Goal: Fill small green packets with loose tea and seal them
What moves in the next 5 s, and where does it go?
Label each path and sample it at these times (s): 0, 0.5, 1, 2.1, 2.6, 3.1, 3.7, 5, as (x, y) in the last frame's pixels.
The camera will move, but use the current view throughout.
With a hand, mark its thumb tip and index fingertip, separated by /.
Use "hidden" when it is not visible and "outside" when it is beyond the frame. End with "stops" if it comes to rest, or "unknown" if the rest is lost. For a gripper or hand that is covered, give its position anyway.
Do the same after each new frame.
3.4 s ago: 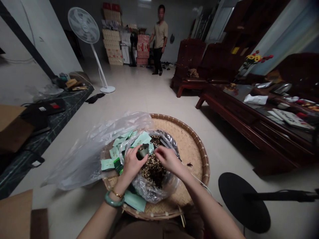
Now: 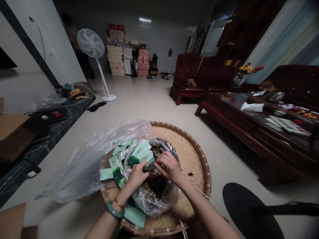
small green tea packet: (149, 167) (150, 170) (148, 167) (151, 168) (152, 167) (151, 171) (150, 169) (154, 160)
left hand: (151, 170)/(150, 169) (151, 170)/(153, 160) (149, 168)/(149, 157) (151, 170)/(153, 160) (151, 171)/(153, 160) (151, 175)/(153, 163) (151, 173)/(150, 169) (150, 158)/(149, 151)
right hand: (155, 163)/(156, 166) (153, 167)/(149, 168) (164, 183)/(159, 173) (160, 162)/(159, 157) (161, 161)/(157, 160) (155, 174)/(152, 174) (159, 170)/(159, 161) (158, 169)/(158, 162)

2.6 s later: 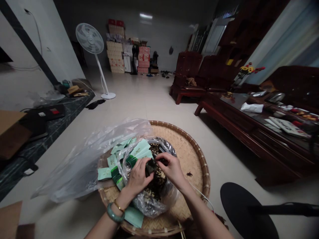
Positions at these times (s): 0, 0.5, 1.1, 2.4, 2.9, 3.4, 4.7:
small green tea packet: (151, 167) (149, 171) (149, 169) (153, 161) (154, 165) (155, 160) (157, 160)
left hand: (150, 171)/(152, 160) (149, 175)/(152, 163) (149, 173)/(149, 169) (149, 159)/(148, 151) (148, 155)/(148, 159) (149, 151)/(150, 154) (143, 155)/(146, 152)
right hand: (160, 161)/(156, 160) (154, 174)/(151, 174) (158, 171)/(158, 161) (157, 169)/(157, 163) (162, 170)/(161, 162) (156, 168)/(159, 159) (163, 164)/(164, 152)

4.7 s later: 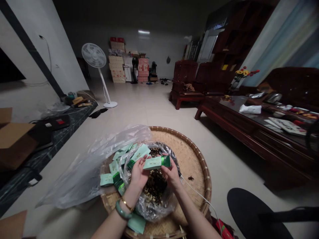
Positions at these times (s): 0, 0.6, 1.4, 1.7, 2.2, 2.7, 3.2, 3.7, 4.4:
small green tea packet: (157, 163) (152, 158) (171, 167) (162, 170) (153, 176) (150, 176) (154, 179) stops
handful of loose tea: hidden (145, 170) (143, 166) (143, 168) (139, 167) (141, 167) (148, 164) (151, 165) (154, 168)
left hand: (143, 159)/(146, 156) (145, 162)/(146, 157) (138, 159)/(143, 155) (139, 159)/(143, 158) (136, 157)/(140, 157) (139, 157)/(142, 157) (145, 154)/(151, 154) (146, 152)/(155, 153) (147, 152)/(153, 148)
right hand: (161, 166)/(163, 155) (153, 161)/(154, 145) (176, 169)/(178, 159) (167, 176)/(169, 170) (155, 186)/(157, 178) (152, 180)/(147, 176) (156, 178)/(149, 175) (158, 176)/(152, 177) (159, 176)/(155, 177)

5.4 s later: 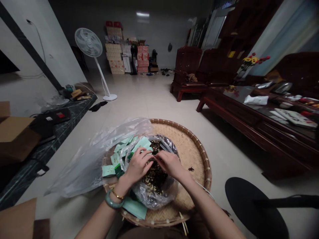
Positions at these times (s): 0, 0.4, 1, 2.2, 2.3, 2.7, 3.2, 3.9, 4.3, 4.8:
small green tea packet: (152, 158) (152, 155) (149, 156) (147, 158) (147, 158) (147, 158) (148, 159) (150, 166) (147, 164) (149, 163)
left hand: (152, 160)/(155, 157) (148, 160)/(151, 159) (146, 161)/(149, 160) (148, 163)/(150, 163) (147, 163)/(149, 163) (147, 163)/(149, 162) (146, 165)/(148, 164) (143, 169)/(153, 159) (147, 166)/(152, 161) (148, 164)/(151, 159)
right hand: (156, 158)/(155, 159) (160, 177)/(156, 164) (161, 170)/(159, 166) (154, 160)/(148, 155) (154, 159)/(149, 154) (153, 159)/(149, 158) (152, 159)/(149, 158) (153, 164)/(153, 163) (150, 165)/(151, 163) (155, 152)/(155, 155)

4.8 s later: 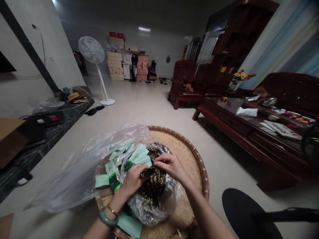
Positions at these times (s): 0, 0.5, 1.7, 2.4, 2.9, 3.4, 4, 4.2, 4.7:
small green tea packet: (147, 173) (145, 169) (150, 170) (151, 176) (150, 173) (141, 171) (140, 170) (140, 170) (144, 170)
left hand: (146, 174)/(149, 168) (138, 174)/(146, 167) (155, 180)/(153, 176) (157, 179)/(155, 173) (153, 185)/(153, 178) (147, 176)/(146, 170) (146, 176)/(145, 170) (145, 175)/(144, 171) (147, 175)/(147, 172)
right hand: (154, 162)/(154, 164) (157, 171)/(155, 167) (150, 165)/(154, 168) (150, 165)/(150, 159) (149, 161)/(149, 163) (153, 181)/(147, 178) (152, 184)/(147, 181) (154, 181)/(150, 177) (154, 168)/(149, 167)

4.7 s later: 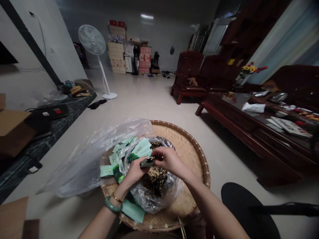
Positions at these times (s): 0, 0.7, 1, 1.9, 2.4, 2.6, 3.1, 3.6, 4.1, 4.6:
right hand: (157, 161)/(152, 160) (155, 163)/(150, 165) (155, 164)/(147, 166) (153, 175)/(148, 161) (157, 166)/(152, 166) (151, 170)/(149, 168) (177, 157)/(174, 154) (157, 173)/(153, 171) (148, 181)/(145, 173) (160, 163)/(157, 162)

